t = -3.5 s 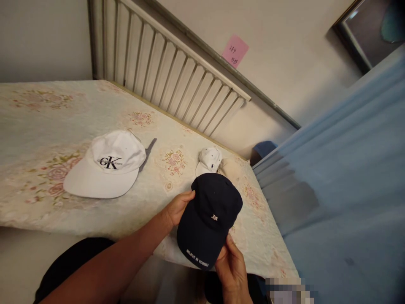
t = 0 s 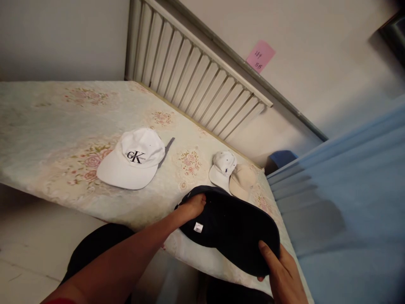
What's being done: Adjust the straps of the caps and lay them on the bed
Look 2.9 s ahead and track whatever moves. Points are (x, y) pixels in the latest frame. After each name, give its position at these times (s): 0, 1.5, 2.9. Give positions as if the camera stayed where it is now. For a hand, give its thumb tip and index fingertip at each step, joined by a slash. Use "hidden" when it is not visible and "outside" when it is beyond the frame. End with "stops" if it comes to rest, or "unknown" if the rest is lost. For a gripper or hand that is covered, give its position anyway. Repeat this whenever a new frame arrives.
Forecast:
navy baseball cap: (228, 226) (215, 226) (227, 226)
right hand: (265, 247)/(261, 245) (244, 236)/(237, 226) (259, 239)/(253, 235)

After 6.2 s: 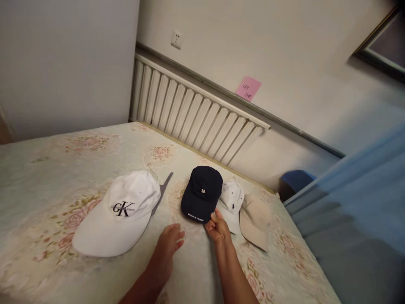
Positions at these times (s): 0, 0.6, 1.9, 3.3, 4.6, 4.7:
navy baseball cap: (202, 194) (199, 186) (201, 191) stops
left hand: (181, 225)/(179, 226) (186, 230)/(187, 231) (189, 234)/(189, 235) (190, 235)/(191, 235) (132, 275)/(132, 273) (124, 278)/(120, 276)
right hand: (209, 214)/(213, 207) (205, 202)/(210, 197) (196, 211)/(196, 215) unknown

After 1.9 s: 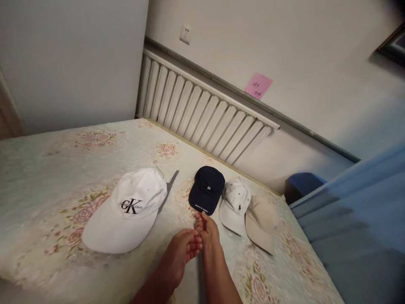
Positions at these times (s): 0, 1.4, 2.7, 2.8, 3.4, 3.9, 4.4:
left hand: (197, 235)/(197, 235) (198, 236)/(199, 236) (141, 273)/(140, 271) (133, 275)/(129, 273) (123, 257)/(121, 259) (123, 254)/(123, 255) (130, 240)/(132, 242)

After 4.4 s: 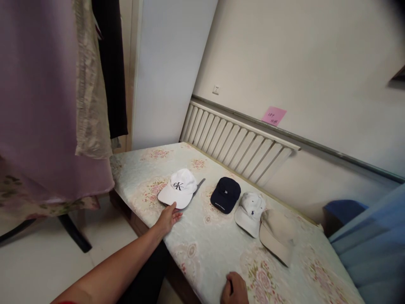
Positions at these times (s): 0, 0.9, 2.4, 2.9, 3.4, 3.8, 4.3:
white CK baseball cap: (178, 187) (199, 209) (236, 282) (228, 268) (230, 282) (225, 271) (227, 268)
left hand: (177, 203)/(177, 205) (201, 233)/(202, 249) outside (229, 251)/(235, 250) (224, 245)/(227, 247) (210, 249)/(213, 245) (234, 272)/(238, 265)
right hand: (231, 279)/(228, 277) (233, 279)/(234, 272) outside/(258, 291) outside/(238, 291) outside (252, 294)/(246, 296) (250, 291)/(244, 294)

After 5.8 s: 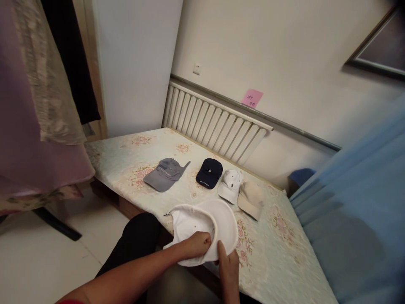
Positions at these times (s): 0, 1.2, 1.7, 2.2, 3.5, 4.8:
white CK baseball cap: (204, 231) (217, 231) (223, 233) (221, 231) (222, 227) (227, 235)
left hand: (208, 244)/(207, 248) (200, 278)/(206, 259) unknown
right hand: (220, 240)/(216, 243) (237, 239)/(234, 246) (243, 245)/(243, 244) (233, 244)/(232, 252) (210, 261)/(204, 246) (211, 255)/(207, 248)

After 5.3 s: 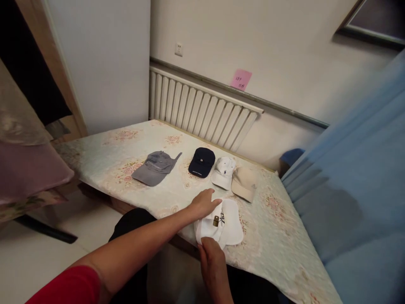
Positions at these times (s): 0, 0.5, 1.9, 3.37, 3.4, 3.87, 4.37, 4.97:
white CK baseball cap: (220, 222) (220, 227) (204, 211) (203, 209) (203, 209) (201, 210) (205, 213) (208, 211)
left hand: (220, 200)/(214, 192) (223, 207)/(223, 206) (199, 243)/(209, 233) (199, 242)/(209, 232) (199, 242)/(209, 232) (199, 242)/(208, 233) (198, 243)/(209, 232) (204, 237)/(207, 220)
right hand: (202, 245)/(200, 253) (202, 255)/(198, 253) (208, 244)/(213, 227) (207, 238)/(210, 224) (207, 236)/(211, 223) (219, 208)/(221, 201) (224, 222)/(224, 220) (228, 219)/(228, 219)

